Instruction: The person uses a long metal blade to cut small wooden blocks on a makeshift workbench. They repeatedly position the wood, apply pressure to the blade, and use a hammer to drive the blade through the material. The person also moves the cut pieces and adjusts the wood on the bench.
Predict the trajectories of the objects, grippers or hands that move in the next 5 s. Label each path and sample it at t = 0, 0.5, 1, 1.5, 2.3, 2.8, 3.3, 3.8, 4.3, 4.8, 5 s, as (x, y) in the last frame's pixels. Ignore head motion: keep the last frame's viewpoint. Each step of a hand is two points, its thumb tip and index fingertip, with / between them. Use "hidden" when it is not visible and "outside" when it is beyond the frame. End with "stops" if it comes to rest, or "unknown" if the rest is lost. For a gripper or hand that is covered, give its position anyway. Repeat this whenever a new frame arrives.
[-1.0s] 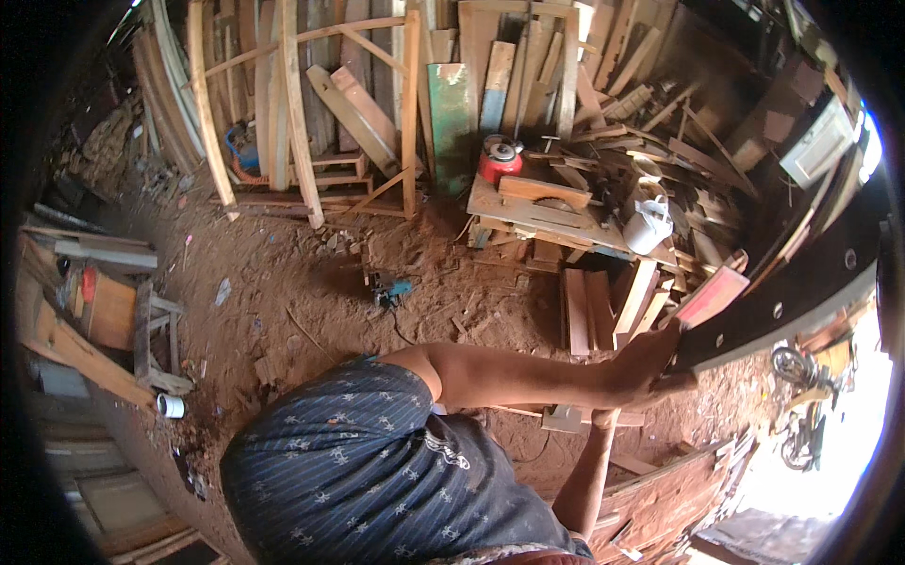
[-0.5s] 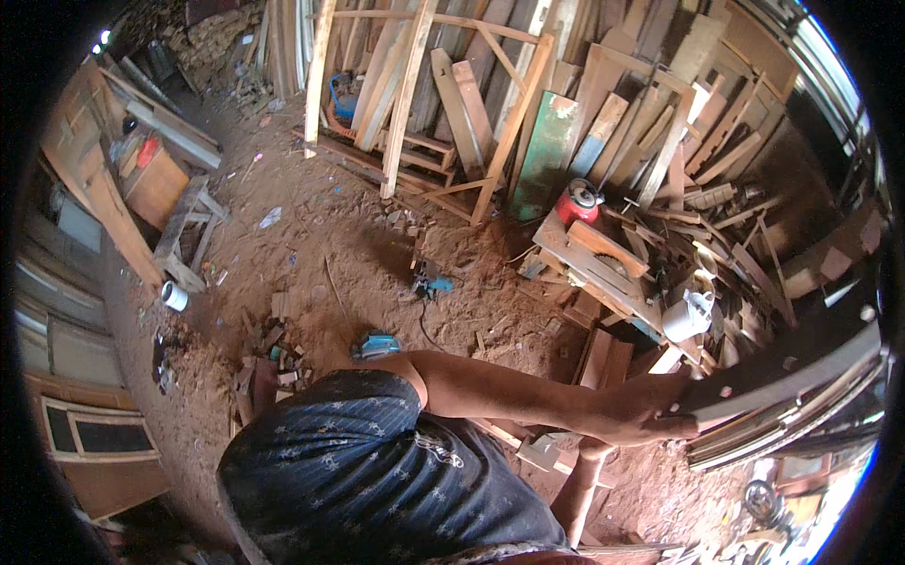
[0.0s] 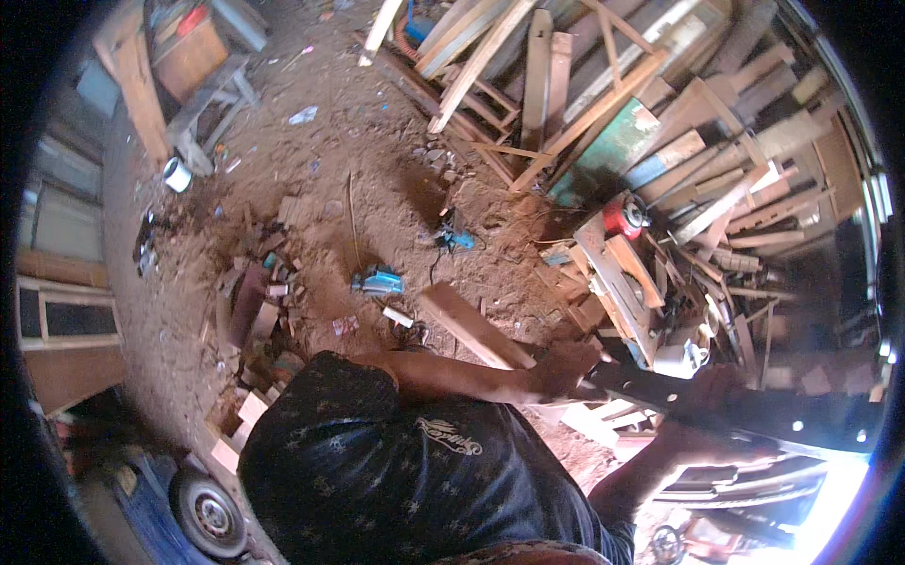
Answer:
long dark metal blade with wooden crosspiece: (749, 414) (756, 250) outside outside outside outside outside outside outside outside outside
left hand: (600, 401)/(601, 363) (591, 262)/(581, 218) (524, 94)/(511, 70) (431, 4)/outside outside outside outside outside outside outside outside
right hand: (776, 449)/(741, 379) (852, 303)/(802, 164) outside outside outside outside outside outside outside outside outside

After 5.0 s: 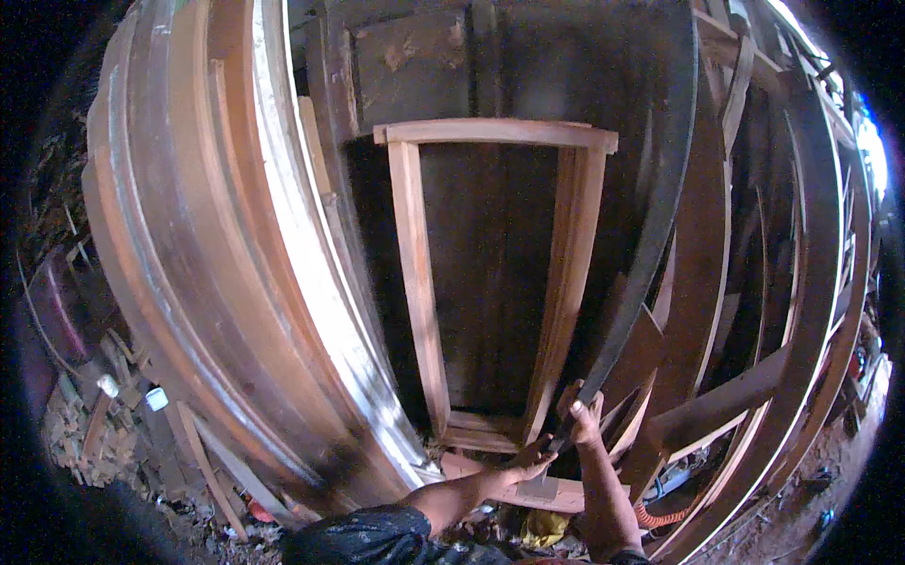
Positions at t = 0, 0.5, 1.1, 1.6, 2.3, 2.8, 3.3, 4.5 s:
long dark metal blade with wooden crosspiece: (629, 311) (556, 256) (558, 271) (566, 279) (547, 294) (562, 285) stops
left hand: (551, 452)/(545, 432) (504, 428)/(502, 428) (469, 482)/(460, 490) (452, 492)/(446, 505) (451, 451)/(454, 459) (416, 427)/(398, 411) (173, 402)/(154, 396) (187, 405)/(176, 398)
right hand: (564, 402)/(565, 393) (529, 338)/(540, 322) (555, 295)/(569, 293) (549, 291)/(564, 293) (520, 357)/(522, 356) (428, 435)/(410, 441) (279, 361)/(291, 319) (266, 372)/(293, 306)

